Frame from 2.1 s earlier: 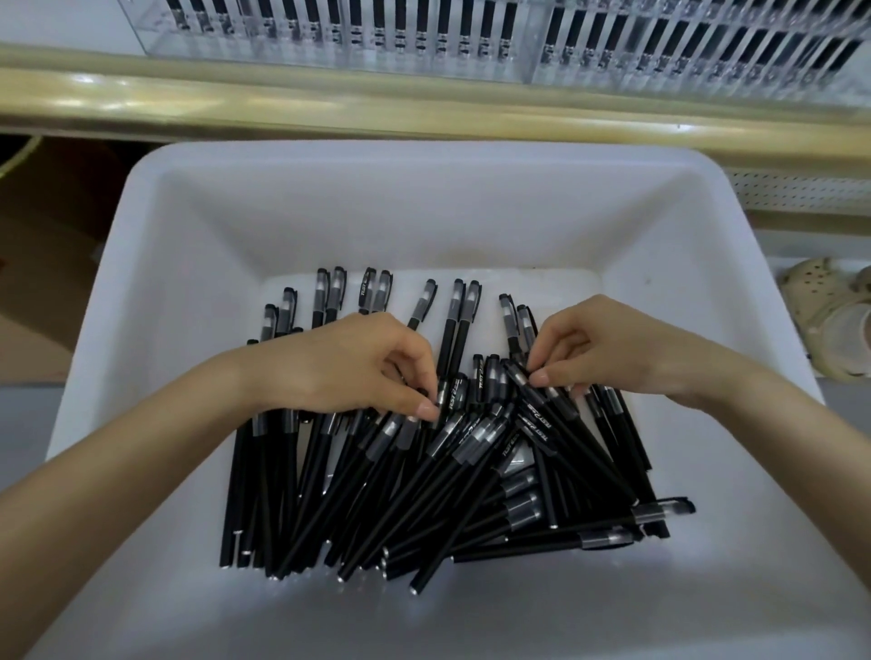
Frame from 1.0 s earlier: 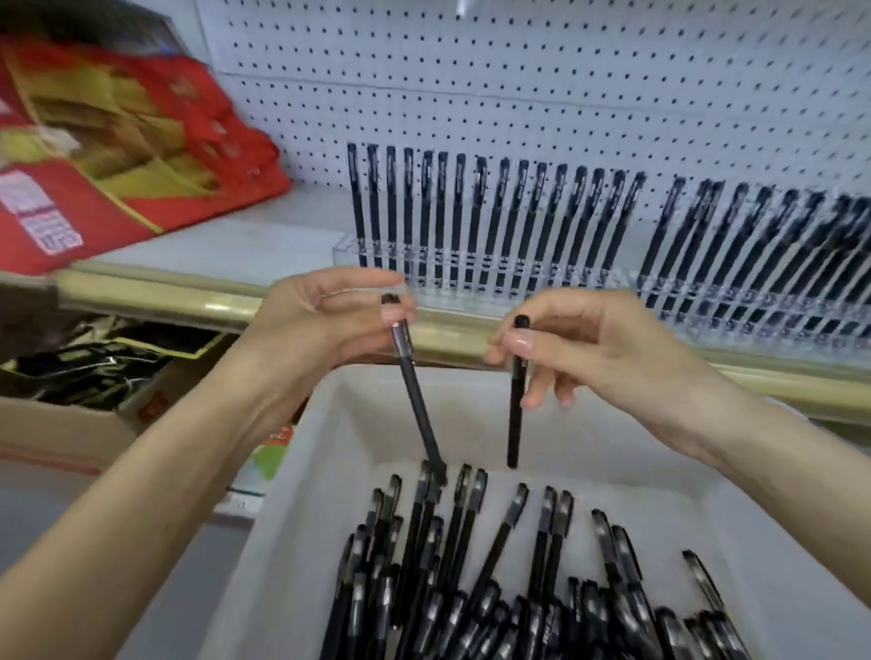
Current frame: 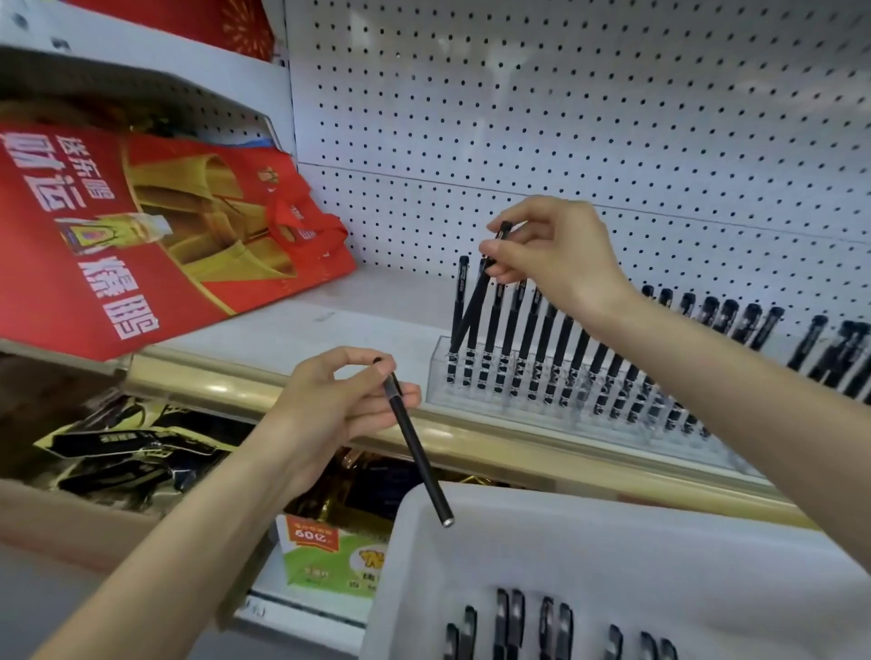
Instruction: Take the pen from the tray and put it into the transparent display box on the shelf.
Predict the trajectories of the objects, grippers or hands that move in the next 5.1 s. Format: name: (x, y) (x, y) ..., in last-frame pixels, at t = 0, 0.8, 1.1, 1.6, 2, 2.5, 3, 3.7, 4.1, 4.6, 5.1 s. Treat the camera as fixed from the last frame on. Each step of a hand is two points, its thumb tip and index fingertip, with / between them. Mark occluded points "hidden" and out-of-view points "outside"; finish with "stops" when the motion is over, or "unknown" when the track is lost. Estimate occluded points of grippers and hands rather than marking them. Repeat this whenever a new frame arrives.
black capped gel pen: (479, 288) (463, 315) (457, 323) stops
black capped gel pen: (415, 442) (415, 452) (419, 441) (440, 439) (428, 443) (439, 426) (463, 392) (487, 295) (478, 318) (475, 326) (465, 329)
left hand: (393, 365)/(394, 365) (388, 374)/(388, 375) (394, 361)/(394, 365) (418, 353)/(418, 359) (406, 356)/(407, 359) (429, 330)/(443, 338) (397, 307)/(428, 318) (463, 359)/(462, 314) (469, 361)/(462, 314) (466, 366)/(456, 319) (518, 448)/(497, 364)
right hand: (484, 243)/(491, 229) (461, 273)/(477, 270) (456, 277)/(467, 261) (446, 283)/(465, 261) (435, 274)/(450, 249) (445, 373)/(444, 389) (470, 331)/(462, 322) (492, 249)/(505, 225) (477, 262)/(489, 252) (477, 280)/(481, 246) (550, 399)/(544, 335)

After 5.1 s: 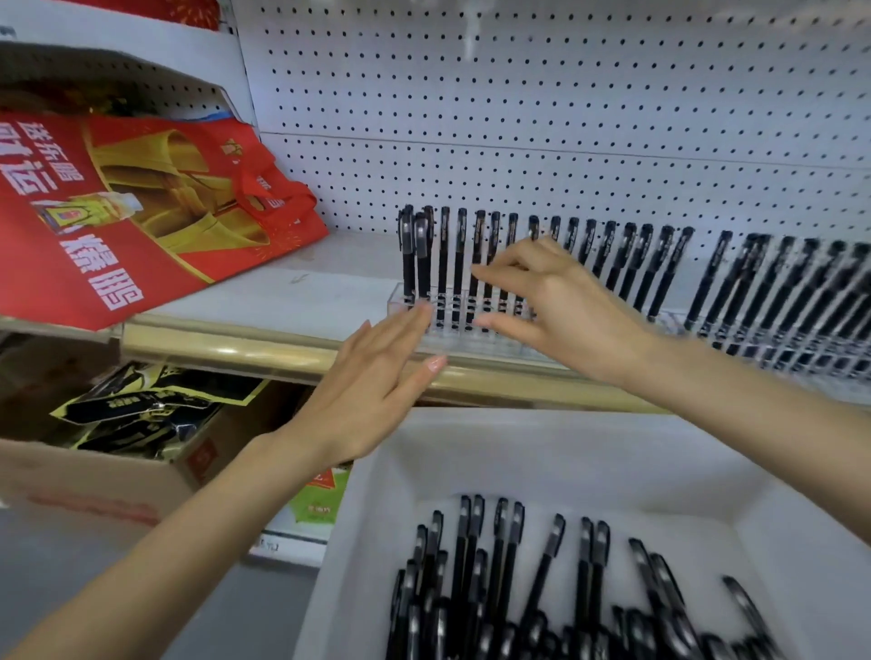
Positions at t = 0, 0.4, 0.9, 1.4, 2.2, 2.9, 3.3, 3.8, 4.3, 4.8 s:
black capped gel pen: hidden hidden hidden hidden outside (631, 650) (576, 475) (495, 280) (455, 229) (437, 263)
black capped gel pen: hidden hidden hidden hidden outside (527, 639) (485, 514) (424, 384) (395, 347) (392, 355)
left hand: (445, 356)/(436, 295) (561, 544)/(552, 444) outside/(550, 633) outside outside (553, 588)/(529, 575) (497, 463)/(501, 440) (416, 329)/(422, 314) (380, 289)/(385, 287) (372, 300)/(380, 293)
right hand: (477, 318)/(475, 265) (610, 535)/(582, 452) outside/(584, 643) outside outside (630, 604)/(614, 585) (586, 437)/(558, 432) (503, 220)/(505, 212) (463, 180)/(483, 165) (424, 216)/(440, 206)

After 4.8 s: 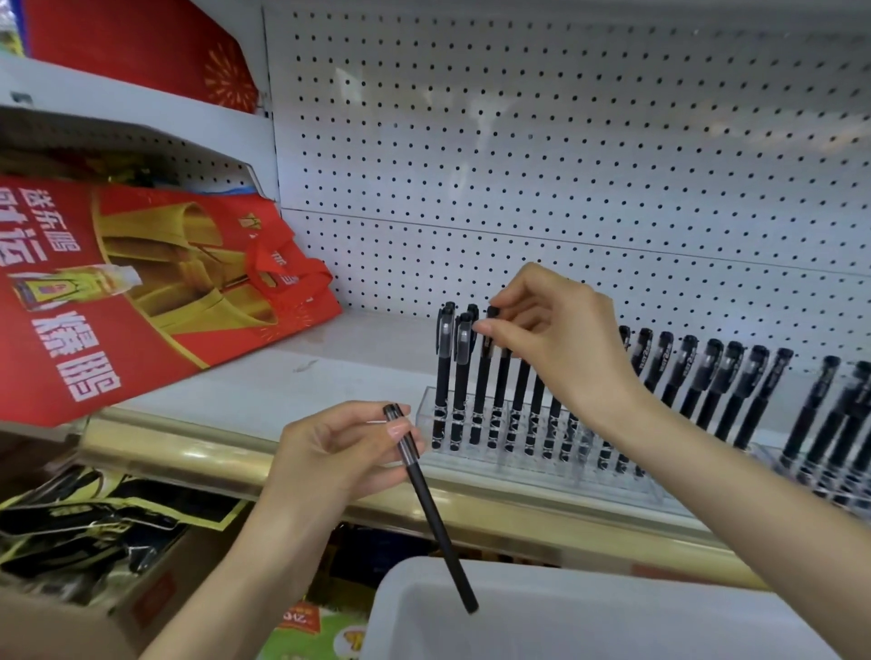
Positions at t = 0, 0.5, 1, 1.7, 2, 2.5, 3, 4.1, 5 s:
black capped gel pen: (431, 508) (425, 509) (471, 516) (553, 355) (530, 327) (502, 384) (492, 391) stops
left hand: (408, 427)/(416, 415) (400, 425)/(410, 411) (444, 406)/(471, 399) (485, 461)/(477, 404) (489, 480)/(474, 410) (493, 487)/(476, 413) (497, 487)/(480, 416) outside outside
right hand: (474, 322)/(493, 312) (482, 333)/(485, 308) (473, 468)/(451, 483) (572, 311)/(585, 258) (549, 279)/(571, 256) (510, 329)/(516, 324) (508, 326)/(509, 289) outside outside

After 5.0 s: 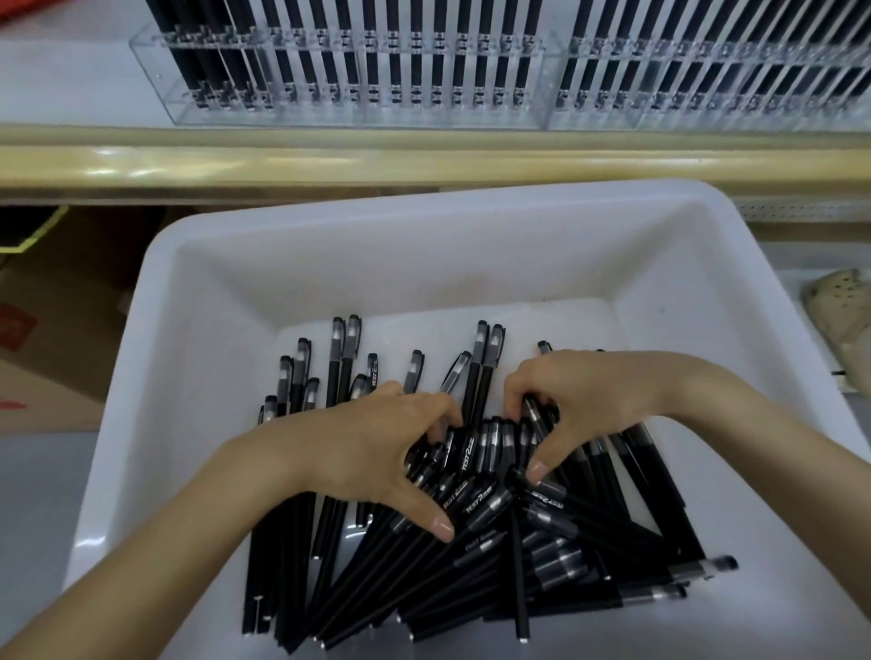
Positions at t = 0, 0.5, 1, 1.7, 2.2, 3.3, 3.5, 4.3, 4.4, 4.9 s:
black capped gel pen: hidden hidden (551, 481) (546, 473) (492, 325) outside outside outside outside outside
black capped gel pen: hidden hidden hidden (394, 505) (354, 324) (87, 83) (92, 100) (69, 128) (78, 133) (95, 131)
left hand: (462, 532)/(483, 417) (472, 512)/(474, 427) (459, 507)/(464, 464) (458, 456)/(453, 465) (393, 228)/(380, 257) outside outside outside/(38, 33) outside/(45, 35) outside/(70, 35)
right hand: (521, 481)/(503, 424) (510, 474)/(517, 440) (506, 458)/(501, 442) (495, 438)/(496, 435) (490, 279)/(482, 264) outside outside outside outside outside

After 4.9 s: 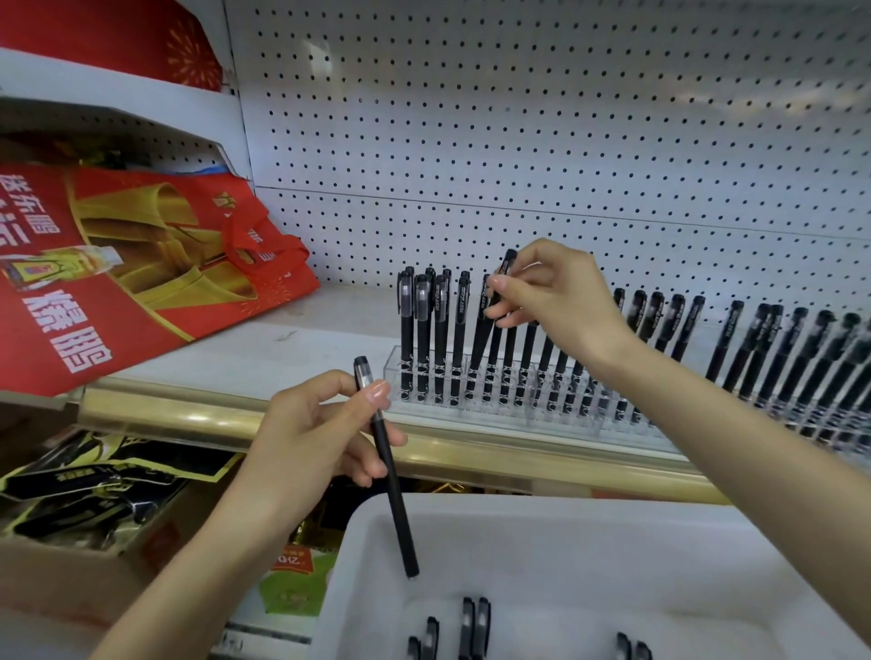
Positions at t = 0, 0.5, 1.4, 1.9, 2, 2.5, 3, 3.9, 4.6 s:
black capped gel pen: (490, 313) (478, 336) stops
black capped gel pen: (388, 467) (391, 478) (456, 473) (524, 292) (515, 299) (495, 340) (495, 344) (487, 349) (487, 349)
left hand: (385, 379)/(392, 403) (393, 407)/(400, 415) (480, 433)/(472, 435) (489, 398)/(477, 356) (500, 404)/(491, 353) (502, 411)/(496, 358) (506, 418)/(495, 359) outside outside
right hand: (492, 277)/(507, 281) (477, 298)/(488, 277) (445, 393)/(447, 397) (540, 238)/(566, 218) (527, 247)/(552, 232) (498, 288)/(504, 285) (511, 299)/(504, 274) outside outside

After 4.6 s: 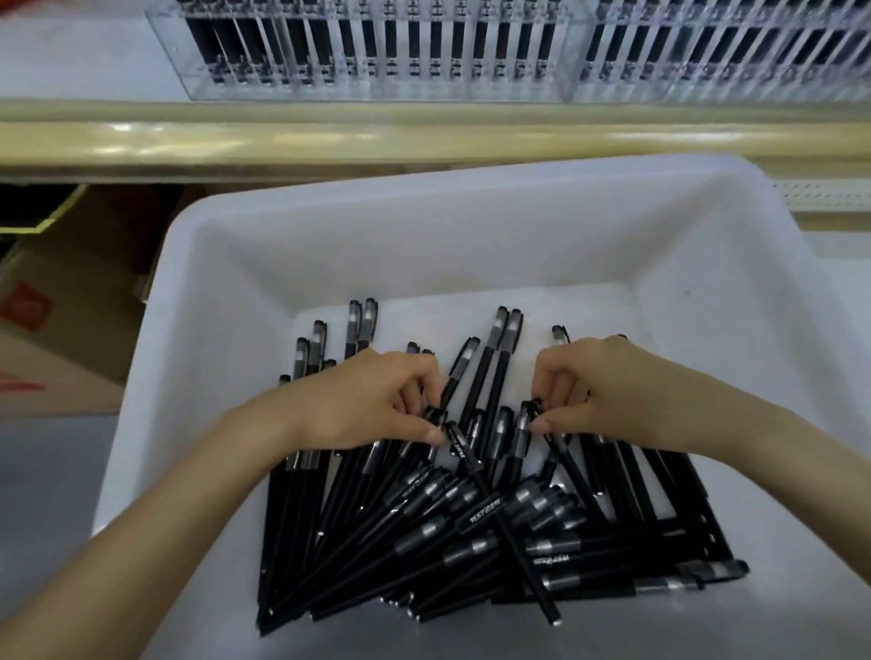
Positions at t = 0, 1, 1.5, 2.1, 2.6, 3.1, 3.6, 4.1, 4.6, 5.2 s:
black capped gel pen: (323, 30) (323, 30) (323, 30) (323, 30) (323, 30) outside outside outside stops
black capped gel pen: (569, 469) (480, 137) outside outside outside outside stops
black capped gel pen: (395, 469) (337, 166) (276, 93) (247, 69) (246, 76) (245, 81) (240, 82) (226, 54) outside outside
left hand: (451, 439)/(444, 410) (308, 61)/(330, 17) outside outside outside/(224, 1) outside/(224, 8) outside/(225, 8) outside outside outside
right hand: (521, 428)/(532, 405) (502, 66)/(491, 51) outside outside outside outside outside outside outside outside

